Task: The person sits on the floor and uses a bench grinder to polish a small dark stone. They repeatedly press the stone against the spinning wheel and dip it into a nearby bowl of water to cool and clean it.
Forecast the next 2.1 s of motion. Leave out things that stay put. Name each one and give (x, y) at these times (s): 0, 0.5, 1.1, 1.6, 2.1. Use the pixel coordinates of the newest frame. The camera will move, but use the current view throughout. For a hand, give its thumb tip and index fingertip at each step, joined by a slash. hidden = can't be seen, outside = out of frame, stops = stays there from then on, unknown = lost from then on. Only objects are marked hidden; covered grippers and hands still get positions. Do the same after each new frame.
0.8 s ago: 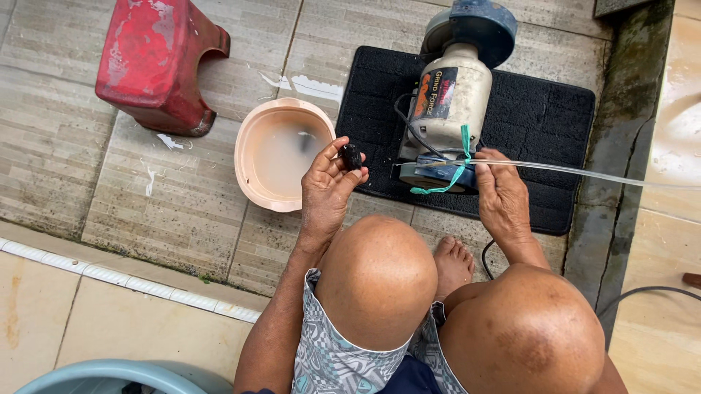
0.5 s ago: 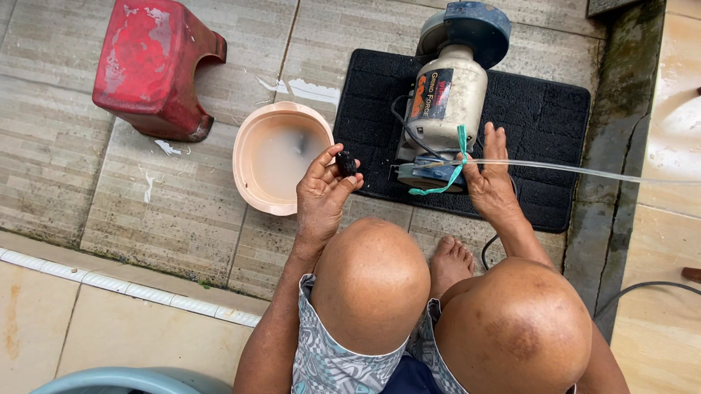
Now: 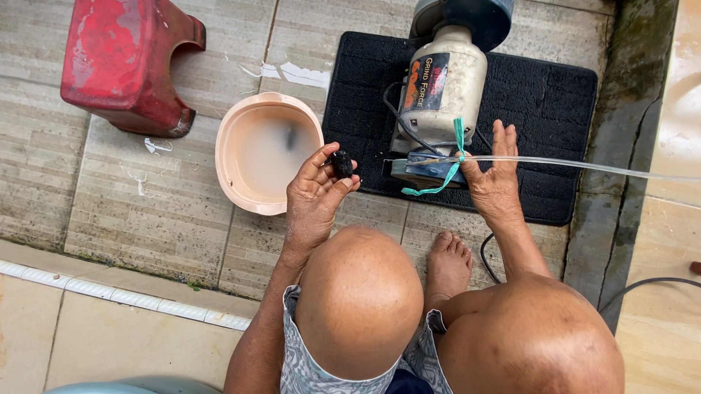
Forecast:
small dark stone: (342, 164) (352, 165) (356, 170) stops
left hand: (351, 179)/(337, 146) (358, 181)/(346, 145) (351, 186)/(353, 150) (352, 183)/(350, 153) (356, 184)/(348, 157)
right hand: (458, 153)/(498, 119) (468, 164)/(500, 132) (474, 160)/(490, 138) stops

